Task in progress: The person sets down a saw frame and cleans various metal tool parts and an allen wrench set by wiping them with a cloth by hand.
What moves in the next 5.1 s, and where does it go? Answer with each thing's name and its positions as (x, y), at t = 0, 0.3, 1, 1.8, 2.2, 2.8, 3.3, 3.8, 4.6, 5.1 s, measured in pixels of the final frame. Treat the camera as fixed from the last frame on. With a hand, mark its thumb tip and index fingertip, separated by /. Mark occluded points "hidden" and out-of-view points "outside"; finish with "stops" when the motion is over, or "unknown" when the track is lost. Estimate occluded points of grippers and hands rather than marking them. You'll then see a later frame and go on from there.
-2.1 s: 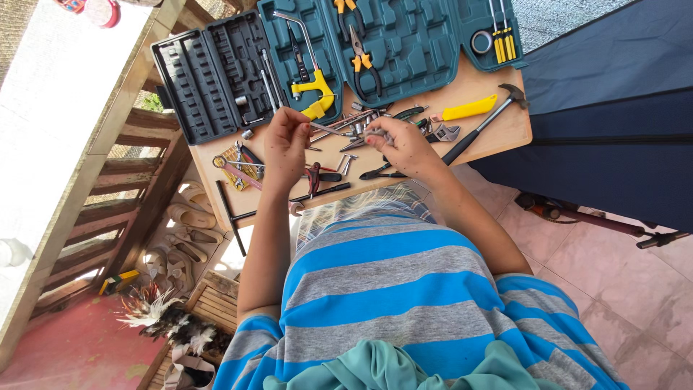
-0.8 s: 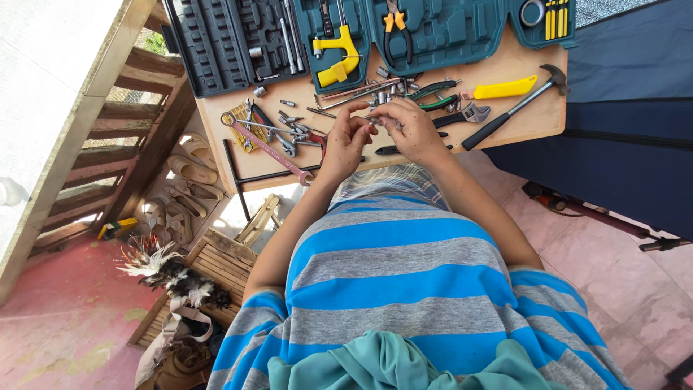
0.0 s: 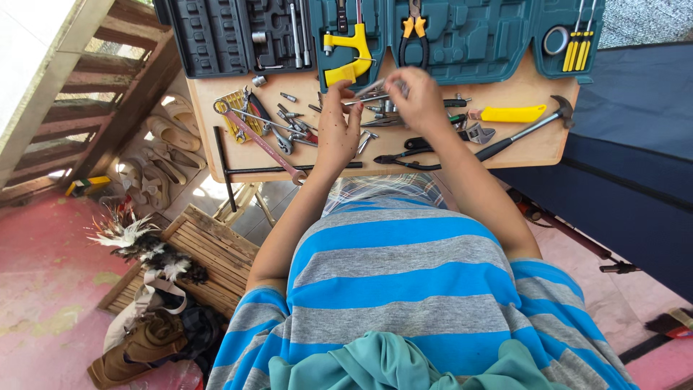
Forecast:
small mauve-grey cloth: hidden hidden hidden (422, 127) (391, 130) (406, 149) (394, 132) (411, 122) hidden hidden
large silver allen key: (370, 88) (371, 44) (366, 48) (397, 83) stops
silver allen key: hidden hidden hidden hidden (383, 133) (383, 131) (378, 121) (374, 110) (372, 134) (382, 140)
left hand: (360, 105)/(351, 86) (356, 105)/(346, 87) (356, 108)/(350, 94) (365, 137)/(364, 134) (384, 140)/(380, 139) (378, 138)/(377, 136) (381, 125)/(384, 130) (371, 120)/(376, 116) (374, 137)/(369, 116) (383, 139)/(378, 118)
right hand: (384, 90)/(387, 86) (387, 53)/(387, 58) (385, 57)/(390, 61) (416, 118)/(420, 106) (392, 133)/(392, 124) (389, 128)/(386, 125) (391, 134)/(395, 127) (405, 125)/(404, 116) (388, 148)/(385, 134) (400, 146)/(396, 133)

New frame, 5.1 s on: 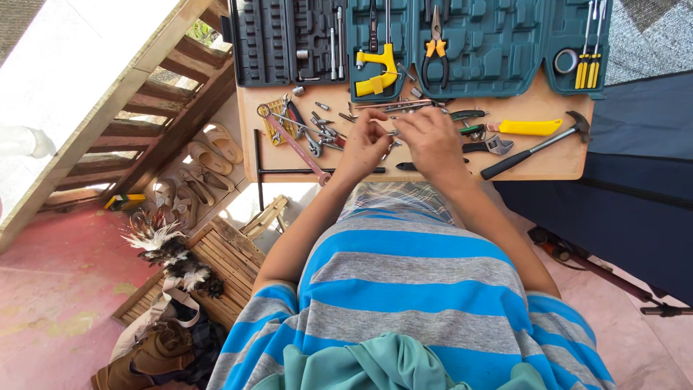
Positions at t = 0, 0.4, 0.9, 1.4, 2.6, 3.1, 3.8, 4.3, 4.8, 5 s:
small mauve-grey cloth: hidden hidden hidden hidden hidden (461, 28) (450, 87) (442, 129) (448, 143) (449, 130)
large silver allen key: (405, 73) (405, 73) (407, 59) (404, 42) (405, 61) stops
silver allen key: (388, 133) (372, 124) (376, 115) hidden (398, 91) hidden hidden (411, 34) stops
left hand: (388, 136)/(384, 117) (363, 130)/(363, 112) (375, 125)/(374, 107) (376, 117)/(374, 101) (394, 110)/(394, 105) (391, 113)/(392, 110) (391, 113)/(390, 109) (392, 149)/(392, 142) (392, 150)/(393, 143) (410, 131)/(406, 130)
right hand: (403, 135)/(400, 122) (395, 128)/(397, 120) (411, 72)/(416, 63) (416, 53)/(420, 49) (401, 101)/(397, 101) (404, 37)/(404, 37) (395, 43)/(398, 38) (442, 96)/(435, 101) (452, 110)/(446, 113) (454, 106)/(451, 100)

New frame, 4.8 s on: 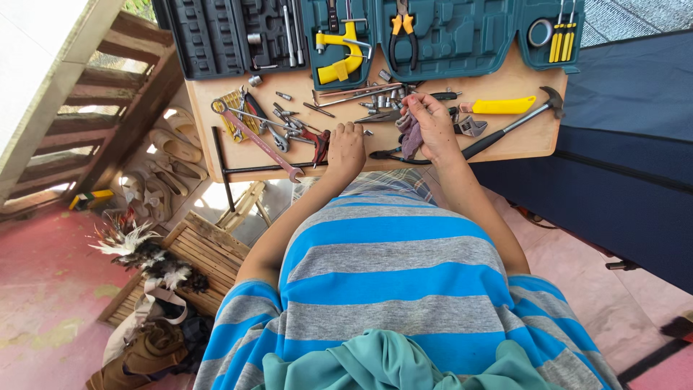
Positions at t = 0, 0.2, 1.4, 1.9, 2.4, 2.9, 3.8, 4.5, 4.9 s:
small mauve-grey cloth: (409, 134) (408, 122) (395, 105) (389, 127) (384, 115) hidden hidden hidden hidden
thin silver allen key: hidden (376, 118) (376, 106) (375, 119) (370, 110) (359, 97) (361, 95) (368, 99) (372, 84)
left hand: (356, 140)/(357, 132) (369, 123)/(365, 121) (373, 113)/(372, 114) (373, 116)/(377, 118) (371, 116)/(370, 120) (348, 101)/(349, 108) (353, 105)/(352, 112) (365, 100)/(363, 107) (372, 91)/(368, 98)
right hand: (412, 100)/(407, 102) (412, 97)/(409, 90) (383, 103)/(385, 93) (395, 104)/(385, 96) (378, 118)/(377, 110) (382, 120)/(384, 116) (374, 119)/(371, 91) (370, 121)/(366, 94) (377, 100)/(369, 68)

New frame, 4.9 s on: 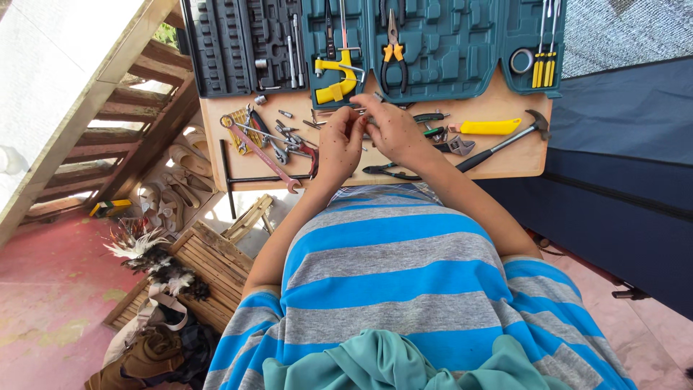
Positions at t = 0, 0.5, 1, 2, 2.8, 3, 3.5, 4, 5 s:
small mauve-grey cloth: hidden hidden (394, 110) hidden (409, 117) (407, 126) (384, 126) (387, 113) (396, 112)
thin silver allen key: (362, 113) (371, 107) (370, 98) (355, 40) (355, 48) stops
short silver allen key: (361, 156) (361, 156) (361, 156) (361, 156) (366, 144) (368, 141) (371, 132) (380, 118) (377, 105)
left hand: (362, 119)/(359, 125) (363, 110)/(364, 118) (360, 105)/(365, 115) (354, 88)/(353, 83) (363, 150)/(360, 147) (357, 160)/(359, 152) (380, 135)/(379, 136) (382, 122)/(379, 129) (373, 114)/(372, 113)
right hand: (367, 127)/(359, 99) (374, 113)/(371, 109) (380, 106)/(377, 94) (372, 43)/(371, 41) (418, 84)/(406, 82) (416, 98)/(405, 97) (389, 131)/(381, 119) (393, 113)/(389, 107) (388, 110)/(391, 101)

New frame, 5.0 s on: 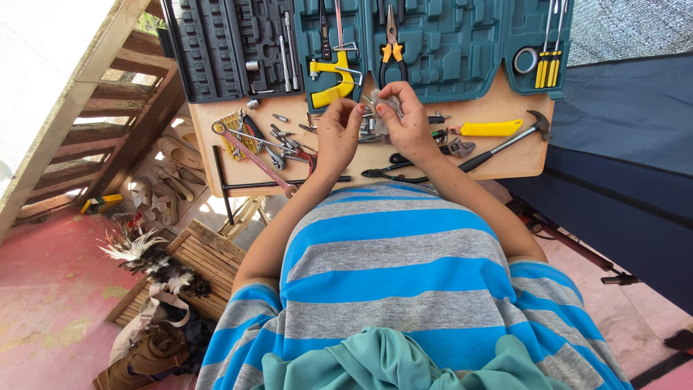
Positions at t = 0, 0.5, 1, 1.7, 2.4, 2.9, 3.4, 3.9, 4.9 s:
small mauve-grey cloth: (387, 109) (403, 101) hidden hidden hidden (391, 117) hidden hidden (392, 143)
short silver allen key: (367, 102) (369, 97) (361, 114) (365, 118) (365, 115) (362, 112) (350, 124) (348, 129) (363, 72)
left hand: (364, 110)/(363, 109) (358, 104)/(363, 102) (363, 118)/(355, 100) (350, 122)/(349, 108) (346, 125)/(350, 118) (344, 119)/(344, 114) (345, 129)/(340, 123) (341, 132)/(336, 126) (346, 108)/(337, 80)
right hand: (378, 108)/(381, 98) (391, 101)/(396, 91) (377, 125)/(364, 105) (378, 135)/(379, 127) (379, 137)/(385, 138) (381, 104)/(379, 99) (360, 124)/(357, 109) (353, 141)/(349, 125) (369, 71)/(369, 69)

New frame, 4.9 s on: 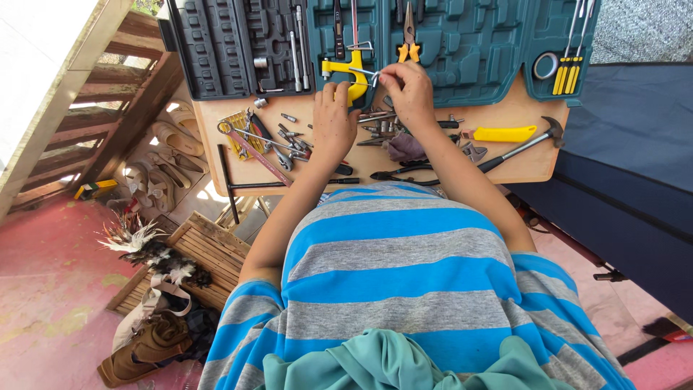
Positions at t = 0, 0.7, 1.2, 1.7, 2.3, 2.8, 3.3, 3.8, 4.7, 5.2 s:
large silver allen key: (364, 71) (364, 71) (362, 66) (357, 88) (364, 114) (367, 111) (369, 116) (372, 112) (360, 117) (364, 119)
short silver allen key: (376, 77) (364, 30) (366, 39) stops
yellow allen key holder: hidden hidden (346, 93) (344, 102) (354, 120) (353, 119) (361, 126) (358, 116) (362, 116) (361, 132)
left hand: (356, 113)/(349, 85) (352, 106)/(350, 79) (358, 108)/(350, 82) (358, 115)/(349, 88) (361, 130)/(359, 101) (362, 128)/(359, 100) (370, 136)/(365, 106) (357, 115)/(357, 106) (368, 122)/(363, 119) (354, 122)/(362, 128)
right hand: (382, 77)/(382, 74) (373, 34)/(373, 28) (371, 74)/(373, 65) (372, 95)/(372, 89) (371, 119)/(373, 114) (377, 111)/(376, 106) (374, 116)/(376, 114) (383, 109)/(377, 109) (378, 106)/(378, 109) (369, 113)/(373, 110)

